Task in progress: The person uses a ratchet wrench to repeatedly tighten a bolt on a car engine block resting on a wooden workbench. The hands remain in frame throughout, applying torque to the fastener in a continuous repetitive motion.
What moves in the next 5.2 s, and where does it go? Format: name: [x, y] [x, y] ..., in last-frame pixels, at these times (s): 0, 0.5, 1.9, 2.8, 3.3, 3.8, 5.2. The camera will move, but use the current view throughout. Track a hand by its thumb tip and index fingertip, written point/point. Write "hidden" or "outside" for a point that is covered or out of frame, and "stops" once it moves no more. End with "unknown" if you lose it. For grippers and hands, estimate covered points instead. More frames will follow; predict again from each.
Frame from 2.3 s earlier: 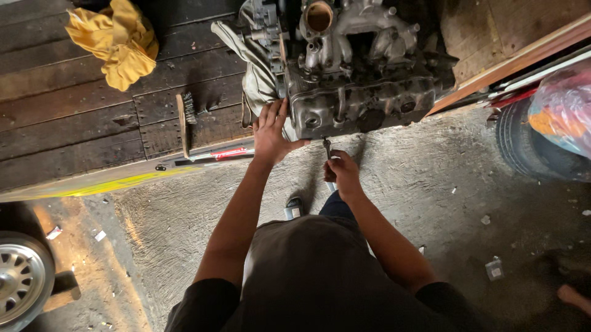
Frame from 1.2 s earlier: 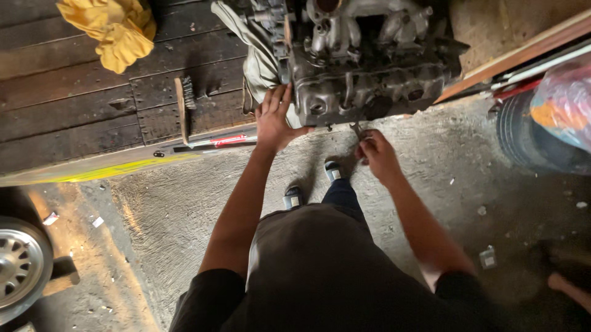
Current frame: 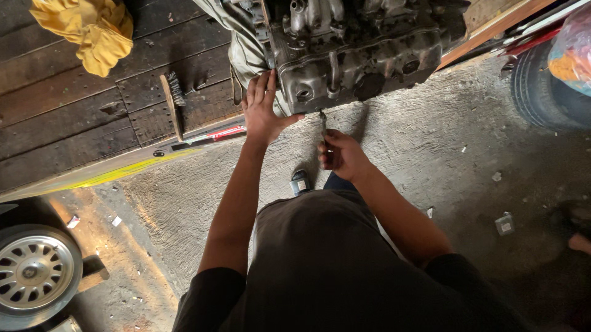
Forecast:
metal wrench: [324, 130] [333, 117] [321, 122] [356, 112] [326, 125] stops
right hand: [327, 134]/[324, 136] [347, 134]/[344, 120] [322, 128]/[321, 127] [357, 117]/[357, 115] [328, 132]/[326, 130] [328, 131]/[326, 133] [333, 134]/[333, 129]

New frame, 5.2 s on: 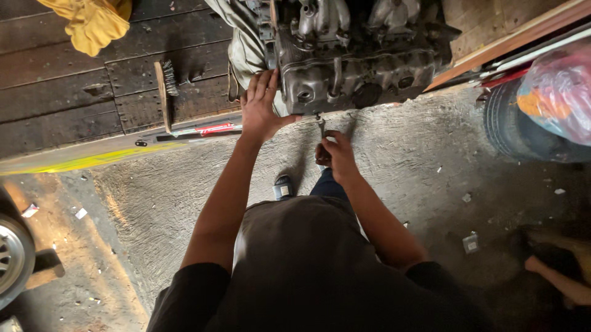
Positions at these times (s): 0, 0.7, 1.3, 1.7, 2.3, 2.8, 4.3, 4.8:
metal wrench: [322, 132] [319, 127] [330, 119] [337, 125] [324, 130] [322, 123] [332, 125] [322, 129]
right hand: [325, 141]/[325, 136] [320, 133]/[319, 128] [343, 126]/[336, 118] [341, 131]/[339, 131] [326, 137]/[324, 133] [324, 129]/[323, 127] [334, 133]/[334, 132] [322, 138]/[321, 135]

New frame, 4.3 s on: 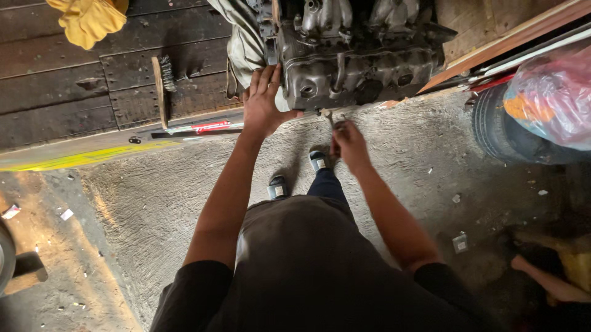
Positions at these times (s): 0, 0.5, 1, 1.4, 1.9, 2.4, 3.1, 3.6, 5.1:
metal wrench: [331, 123] [321, 127] [323, 127] [336, 115] [327, 132] [321, 127] [332, 118] [325, 128] [335, 112]
right hand: [334, 130]/[334, 129] [321, 135]/[320, 132] [322, 135]/[322, 131] [345, 121]/[345, 116] [328, 138]/[327, 134] [320, 134]/[319, 132] [339, 124]/[339, 118] [329, 137]/[327, 133] [348, 123]/[337, 110]

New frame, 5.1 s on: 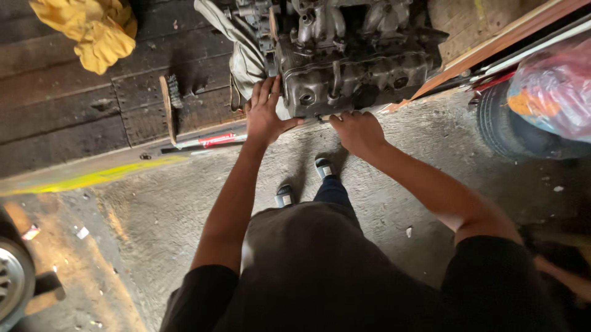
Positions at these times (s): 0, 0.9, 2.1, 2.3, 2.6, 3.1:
metal wrench: [332, 117] [321, 129] [333, 134] [330, 131] [326, 130] [330, 124]
right hand: [345, 127]/[334, 115] [323, 133]/[322, 133] [336, 138]/[335, 137] [334, 137]/[333, 135] [329, 135]/[328, 134] [335, 129]/[336, 123]

